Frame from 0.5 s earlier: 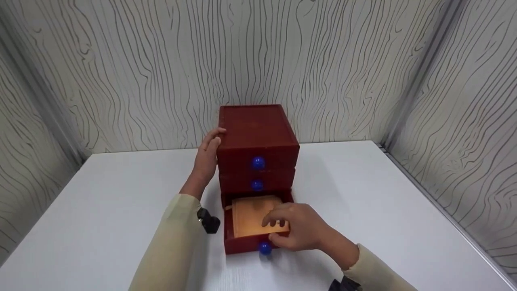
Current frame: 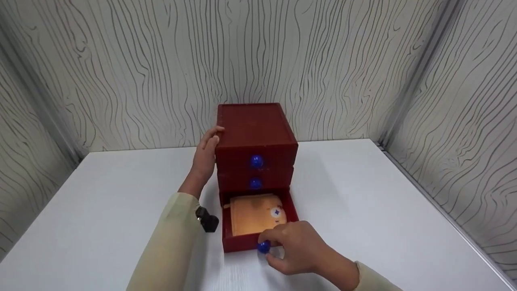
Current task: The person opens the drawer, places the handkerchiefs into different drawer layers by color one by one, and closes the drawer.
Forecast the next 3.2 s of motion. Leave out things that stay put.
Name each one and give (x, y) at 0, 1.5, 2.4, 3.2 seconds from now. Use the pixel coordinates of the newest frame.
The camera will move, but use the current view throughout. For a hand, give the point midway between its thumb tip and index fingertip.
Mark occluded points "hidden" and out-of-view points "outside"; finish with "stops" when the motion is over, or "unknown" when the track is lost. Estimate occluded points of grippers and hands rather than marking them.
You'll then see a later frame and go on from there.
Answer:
red drawer with blue knob: (254, 239) (255, 238) (254, 226) (250, 203)
right hand: (268, 258) (265, 257) (264, 243) (258, 218)

